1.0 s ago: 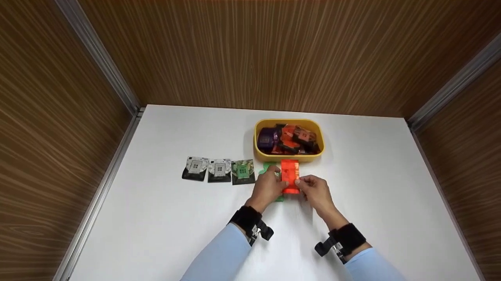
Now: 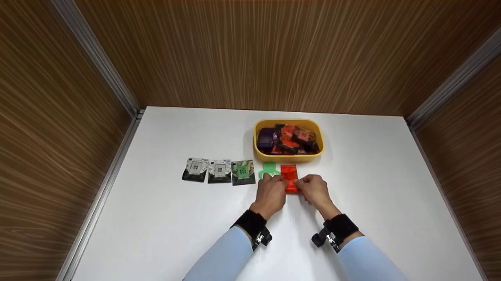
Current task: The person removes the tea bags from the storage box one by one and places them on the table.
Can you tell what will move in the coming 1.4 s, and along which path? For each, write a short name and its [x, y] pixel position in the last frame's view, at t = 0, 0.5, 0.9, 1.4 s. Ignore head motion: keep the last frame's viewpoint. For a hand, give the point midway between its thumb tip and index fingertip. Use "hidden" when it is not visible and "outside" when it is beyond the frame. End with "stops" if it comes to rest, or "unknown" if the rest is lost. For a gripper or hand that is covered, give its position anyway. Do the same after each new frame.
left hand: [289, 186] [288, 186] [286, 171] [284, 152]
right hand: [301, 182] [302, 181] [308, 165] [310, 140]

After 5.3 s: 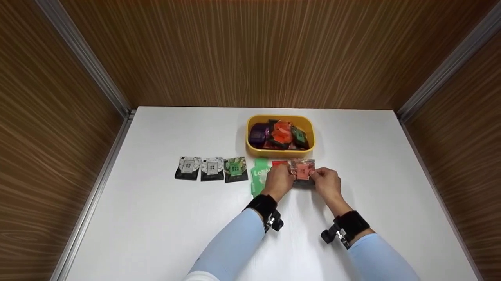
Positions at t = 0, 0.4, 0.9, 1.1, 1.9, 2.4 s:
left hand: [296, 174] [299, 181] [304, 185] [301, 188] [296, 167] [280, 142]
right hand: [315, 171] [317, 173] [314, 174] [316, 175] [313, 158] [297, 139]

